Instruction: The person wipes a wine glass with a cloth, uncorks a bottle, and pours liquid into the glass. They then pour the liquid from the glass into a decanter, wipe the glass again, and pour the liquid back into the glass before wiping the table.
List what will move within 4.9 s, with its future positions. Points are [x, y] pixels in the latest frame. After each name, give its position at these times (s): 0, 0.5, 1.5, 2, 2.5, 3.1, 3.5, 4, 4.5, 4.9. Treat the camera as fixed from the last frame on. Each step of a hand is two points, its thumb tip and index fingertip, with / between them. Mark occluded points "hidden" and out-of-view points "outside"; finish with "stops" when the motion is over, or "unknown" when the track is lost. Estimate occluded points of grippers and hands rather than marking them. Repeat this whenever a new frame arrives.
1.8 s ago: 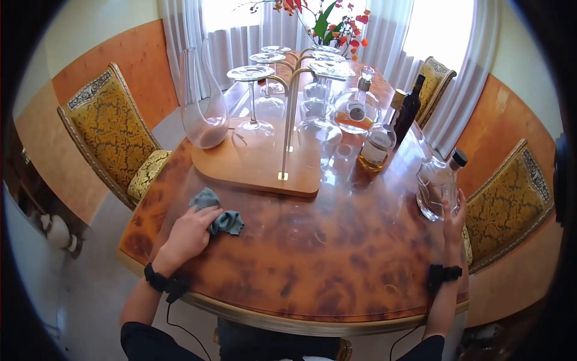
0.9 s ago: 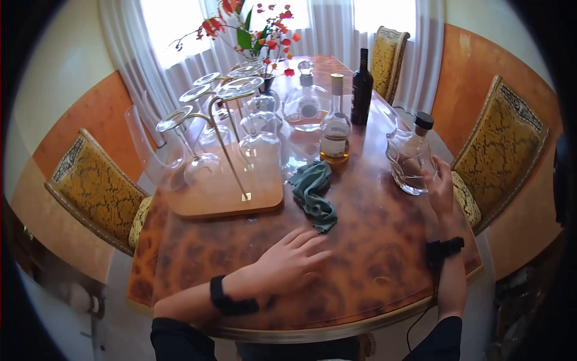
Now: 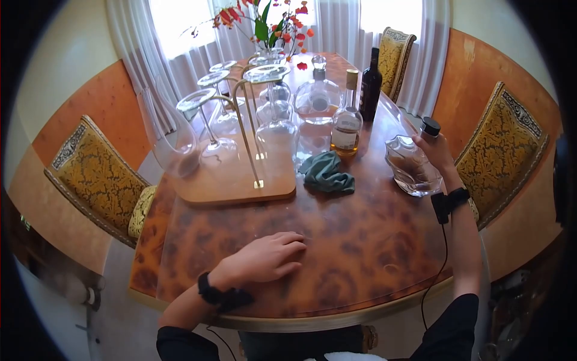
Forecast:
clear sculpted glass XO bottle: [414, 164] [315, 230] [265, 231] [269, 226] [271, 236] [271, 236] [271, 239] [274, 240] [279, 240] [281, 239]
black-capped cork stopper: [430, 127] [337, 190] [260, 190] [255, 185] [263, 196] [263, 196] [263, 201] [268, 200] [275, 197] [275, 198]
left hand: [297, 269]/[305, 248] [279, 258]/[278, 216] [270, 250]/[258, 202] [269, 253]/[259, 202] [268, 261]/[268, 211] [272, 259]/[265, 207] [271, 264]/[267, 210] [278, 263]/[268, 212] stops
right hand: [415, 138]/[421, 142] [318, 220]/[320, 197] [248, 205]/[272, 182] [260, 219]/[257, 180] [259, 232]/[267, 188] [261, 231]/[268, 188] [268, 235]/[267, 196] [261, 227]/[283, 194] [267, 221]/[290, 195] [265, 218]/[289, 195]

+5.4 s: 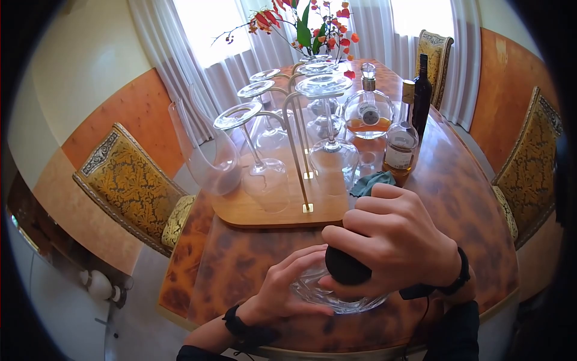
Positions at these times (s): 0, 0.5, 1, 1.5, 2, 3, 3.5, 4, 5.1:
clear sculpted glass XO bottle: [337, 285] [340, 282] [341, 282] [338, 284] [350, 278] [347, 274] stops
black-capped cork stopper: [348, 263] [352, 247] [352, 246] [351, 261] [434, 155] [450, 192] stops
clear stemmed wine glass: [261, 167] [261, 167] [261, 167] [261, 167] [261, 167] [261, 167] [260, 166] [245, 164] [177, 242]
right hand: [328, 272]/[355, 244] [331, 268]/[357, 235] [330, 267]/[349, 233] [325, 273]/[340, 234] [483, 135]/[436, 99] [438, 198]/[451, 180] [443, 190]/[455, 174] [444, 189]/[454, 176] [447, 188]/[452, 178]

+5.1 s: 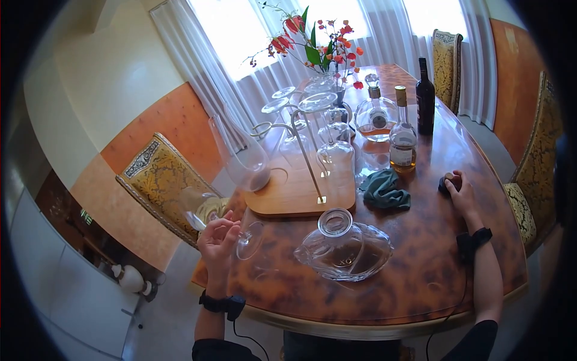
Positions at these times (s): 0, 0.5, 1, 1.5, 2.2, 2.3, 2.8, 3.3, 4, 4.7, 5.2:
clear sculpted glass XO bottle: [344, 250] [344, 250] [344, 250] [344, 250] [357, 249] [368, 247] [433, 227] [433, 227] [443, 227] [465, 200] [481, 185]
clear stemmed wine glass: [215, 215] [230, 233] [263, 238] [267, 239] [277, 230] [283, 225] [349, 218] stops
left hand: [234, 226]/[232, 221] [259, 247]/[256, 244] [279, 260]/[279, 255] [281, 257]/[279, 254] [287, 253]/[286, 248] [293, 250]/[292, 243] [349, 243]/[352, 230] [347, 278]/[339, 270] [464, 210]/[446, 200] [449, 165]/[444, 167] [434, 148]/[441, 162]
right hand: [448, 182]/[454, 172] [448, 181]/[453, 172] [450, 179]/[455, 170] [388, 227]/[392, 193] [342, 235]/[347, 224] [355, 231]/[359, 221] [433, 208]/[434, 199] [443, 214]/[447, 191] [507, 173]/[486, 169] [499, 237]/[471, 216] [508, 242]/[488, 186]

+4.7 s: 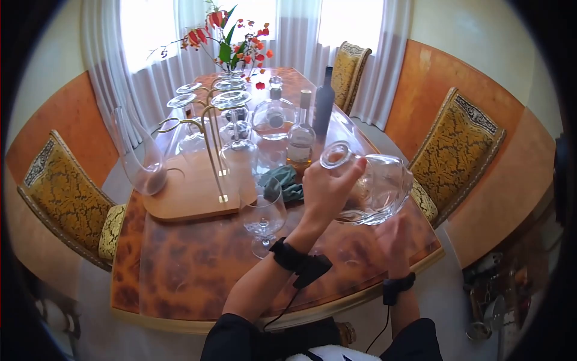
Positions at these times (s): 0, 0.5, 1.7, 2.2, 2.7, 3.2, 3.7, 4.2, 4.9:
clear sculpted glass XO bottle: [371, 188] [386, 175] [357, 121] [351, 118] [340, 118] [348, 122] [347, 121] [338, 122] [327, 116]
left hand: [361, 160]/[353, 162] [354, 146]/[355, 157] [345, 155]/[310, 126] [338, 160]/[309, 134] [322, 165]/[294, 138] [337, 180]/[307, 149] [325, 178]/[316, 167] [316, 187]/[295, 152] [309, 177]/[294, 146]
right hand: [408, 213]/[376, 200] [419, 214]/[391, 176] [413, 118]/[375, 102] [408, 105]/[375, 90] [402, 98]/[366, 89] [404, 110]/[383, 96] [396, 121]/[415, 100] [394, 125]/[409, 104] [378, 123]/[401, 97]

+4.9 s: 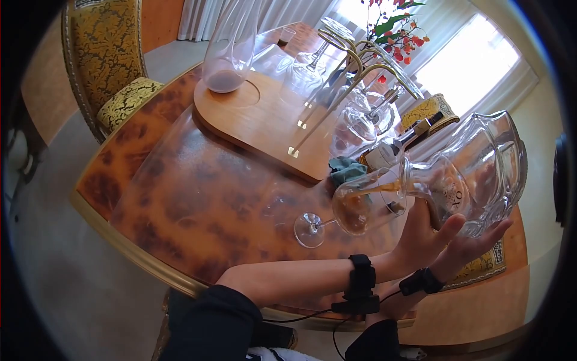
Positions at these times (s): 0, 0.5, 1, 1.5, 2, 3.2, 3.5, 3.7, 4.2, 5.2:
clear sculpted glass XO bottle: [473, 177] [476, 179] [479, 181] [476, 181] [469, 180] [472, 179] [471, 174] [473, 174] [474, 169] [466, 156]
left hand: [459, 222]/[431, 173] [464, 221]/[438, 171] [462, 226]/[439, 174] [459, 224]/[438, 176] [453, 216]/[435, 177] [457, 215]/[435, 176] [454, 212]/[438, 179] [455, 210]/[437, 181] [454, 205]/[438, 177] [437, 188]/[443, 174]
right hand: [505, 219]/[506, 204] [511, 212]/[509, 200] [511, 219]/[507, 202] [513, 229]/[510, 208] [513, 227]/[510, 210] [504, 219]/[510, 211] [484, 212]/[515, 196] [502, 215]/[515, 193] [521, 205]/[521, 179] [515, 148]/[517, 119]

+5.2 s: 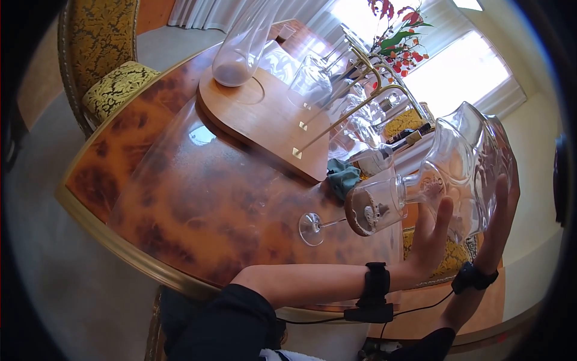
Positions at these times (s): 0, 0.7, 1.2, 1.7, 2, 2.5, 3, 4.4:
clear sculpted glass XO bottle: [462, 174] [466, 168] [462, 170] [458, 166] [453, 162] [446, 157] [445, 157] [457, 202]
left hand: [440, 199]/[439, 185] [441, 191]/[445, 185] [436, 191]/[450, 186] [433, 188]/[445, 186] [428, 186]/[448, 187] [422, 183]/[441, 183] [417, 183]/[449, 184] [470, 212]/[451, 185]
right hand: [502, 174]/[505, 148] [504, 162]/[504, 133] [497, 157]/[497, 131] [489, 147]/[485, 116] [482, 138]/[477, 107] [472, 129]/[470, 97] [468, 127]/[467, 98] [460, 239]/[451, 211]

